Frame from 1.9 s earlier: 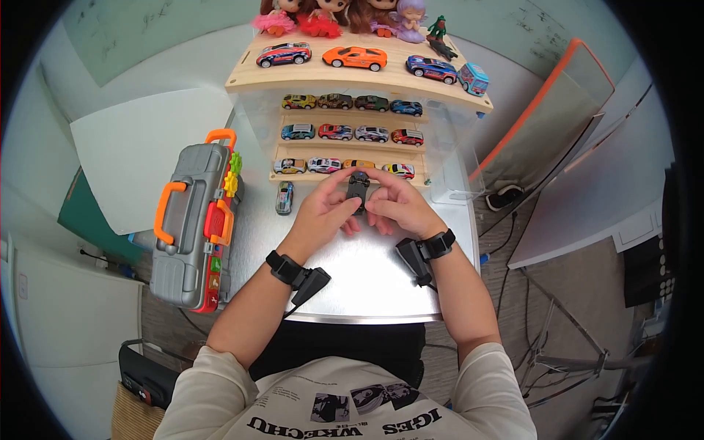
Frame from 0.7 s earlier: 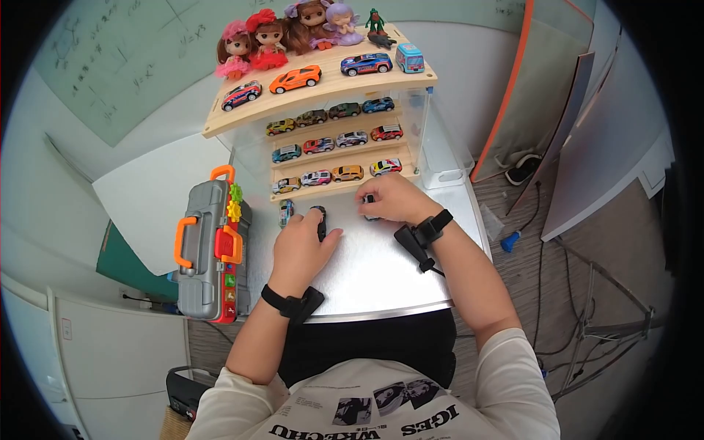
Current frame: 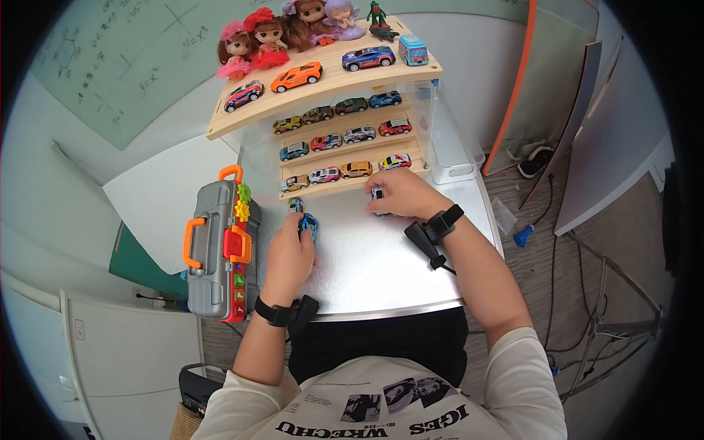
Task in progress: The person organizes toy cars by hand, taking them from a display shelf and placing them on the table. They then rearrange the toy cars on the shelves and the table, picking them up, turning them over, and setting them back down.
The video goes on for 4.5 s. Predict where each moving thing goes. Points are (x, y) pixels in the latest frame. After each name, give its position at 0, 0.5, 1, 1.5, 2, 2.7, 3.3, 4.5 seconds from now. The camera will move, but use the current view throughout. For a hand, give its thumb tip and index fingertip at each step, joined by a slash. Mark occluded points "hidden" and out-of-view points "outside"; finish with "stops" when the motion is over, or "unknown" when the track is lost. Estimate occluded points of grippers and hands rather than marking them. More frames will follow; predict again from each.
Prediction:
bright blue toy sports car: (309, 227) (320, 223) (323, 208) stops
small gray and blue patterned toy car: (296, 208) (296, 208) (297, 215) (298, 222) (298, 265) stops
left hand: (308, 232)/(302, 217) (326, 242)/(311, 222) (317, 214)/(300, 208) (303, 233)/(291, 224) (298, 276)/(287, 259) (300, 279)/(288, 254) (297, 276)/(286, 255) (300, 268)/(288, 252)

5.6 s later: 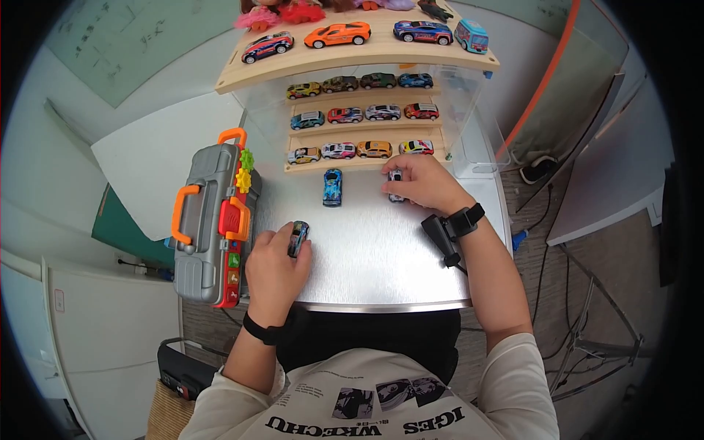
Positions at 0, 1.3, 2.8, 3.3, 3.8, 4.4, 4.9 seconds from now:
small white and black toy car: (395, 185) (363, 187) (459, 257) (435, 234) (442, 237) (442, 244) (429, 242)
left hand: (300, 245)/(290, 227) (307, 196)/(302, 194) (307, 184)/(292, 182) stops
right hand: (386, 187)/(387, 173) (376, 197)/(369, 179) (469, 269)/(463, 251) (447, 244)/(438, 224) (450, 246)/(445, 224) (452, 254)/(446, 234) (444, 254)/(438, 232)

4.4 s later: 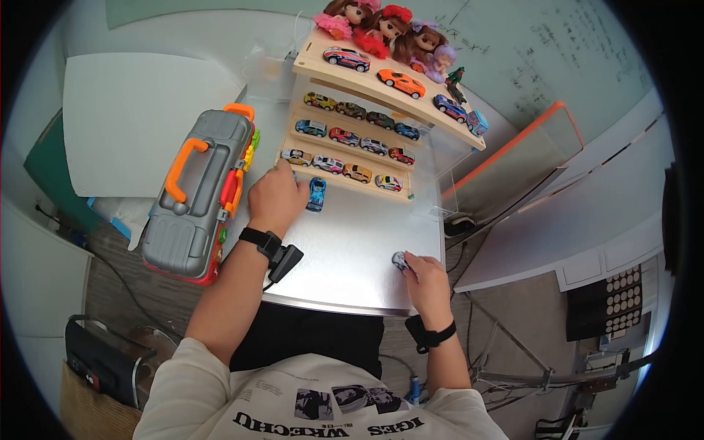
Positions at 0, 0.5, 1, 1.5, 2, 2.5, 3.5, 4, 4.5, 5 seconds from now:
small gray and blue patterned toy car: hidden hidden (295, 179) (295, 179) (321, 167) (365, 170) (360, 176) stops
small white and black toy car: (401, 261) (391, 257) (412, 256) (352, 186) (366, 181) (372, 178) (364, 186) stops
left hand: (297, 183)/(283, 176) (296, 184)/(284, 177) (298, 184)/(284, 177) (298, 183)/(285, 177) (324, 171)/(317, 156) (365, 177)/(363, 172) stops
right hand: (408, 270)/(407, 253) (402, 268)/(401, 251) (416, 266)/(415, 249) (358, 193)/(353, 181) (376, 186)/(369, 169) (380, 182)/(373, 168) (367, 189)/(365, 174) stops

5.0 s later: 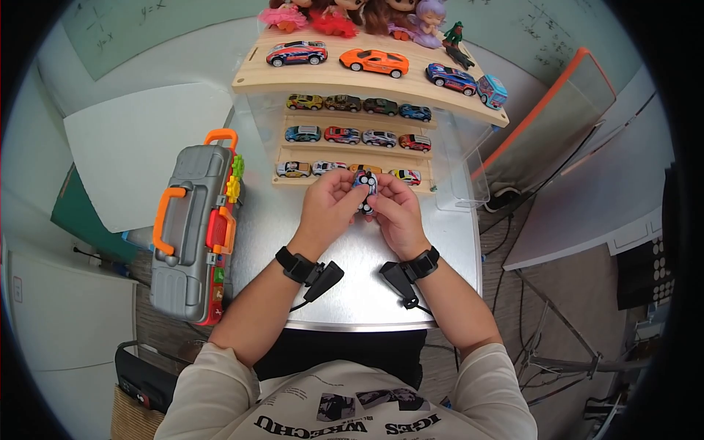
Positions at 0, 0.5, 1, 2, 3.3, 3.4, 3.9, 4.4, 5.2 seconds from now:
right hand: (371, 197)/(369, 176) (370, 199)/(369, 177) (369, 201)/(366, 178) (353, 213)/(350, 201) stops

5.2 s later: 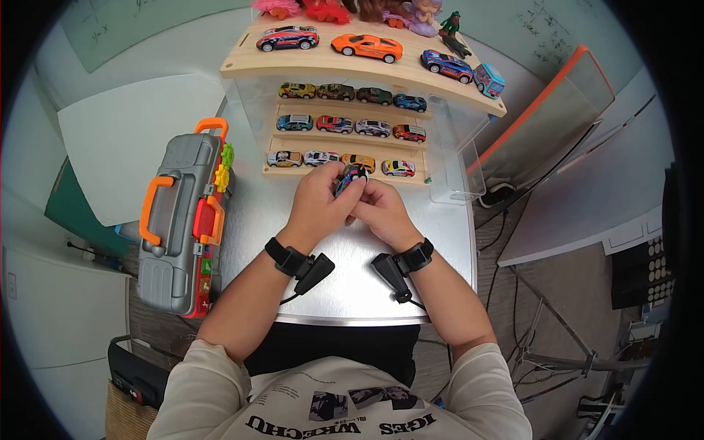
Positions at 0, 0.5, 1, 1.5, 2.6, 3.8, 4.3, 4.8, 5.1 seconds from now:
small gray and blue patterned toy car: (347, 178) (345, 178) (337, 170) (330, 167) (327, 169) (333, 173) stops
small white and black toy car: (362, 176) (361, 176) (359, 174) (352, 215) (391, 244) (429, 273) stops
left hand: (355, 182)/(349, 178) (357, 182)/(348, 181) (350, 172)/(342, 174) (339, 163)/(330, 165) (341, 166)/(326, 168) (347, 171)/(333, 172) stops
right hand: (343, 201)/(339, 196) (343, 200)/(340, 195) (353, 188)/(349, 175) (354, 225)/(357, 210) (407, 255)/(397, 241) (438, 284)/(436, 269) (438, 285)/(435, 270) (440, 285)/(438, 267) (442, 282)/(439, 265)

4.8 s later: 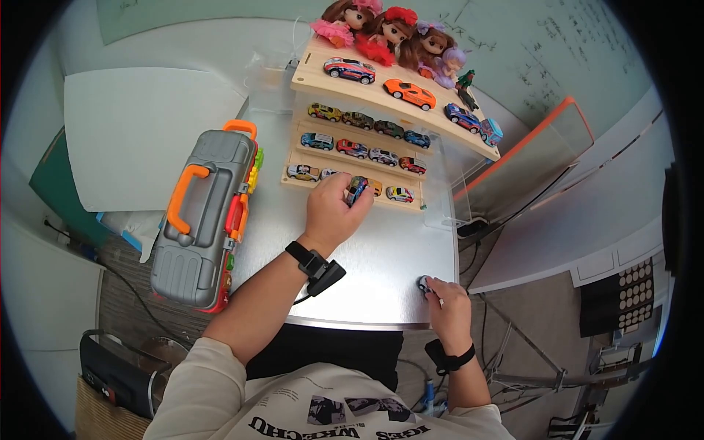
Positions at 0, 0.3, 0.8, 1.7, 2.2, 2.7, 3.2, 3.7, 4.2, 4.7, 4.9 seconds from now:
small gray and blue patterned toy car: (356, 190) (356, 190) (358, 191) (361, 197) (361, 197) (362, 196) (363, 198) (370, 210) (367, 204) (348, 189) (348, 187)
small white and black toy car: (425, 285) (426, 285) (420, 276) (417, 273) (419, 277) (417, 275) (417, 273) (414, 274) (400, 267) (362, 233) (362, 220)
left hand: (369, 188)/(356, 188) (369, 191)/(355, 191) (370, 190)/(357, 188) (372, 199)/(356, 200) (373, 199)/(355, 202) (374, 197)/(355, 201) (373, 199)/(356, 202) (382, 216)/(364, 214) (378, 209)/(361, 208) (360, 188)/(345, 192) (359, 185)/(345, 190)
right hand: (432, 295)/(431, 280) (433, 293)/(432, 278) (427, 287)/(426, 271) (425, 284)/(424, 267) (424, 287)/(424, 270) (428, 291)/(422, 266) (423, 289)/(422, 263) (416, 286)/(421, 262) (411, 281)/(407, 256) (368, 247)/(367, 225) (362, 231)/(366, 210)

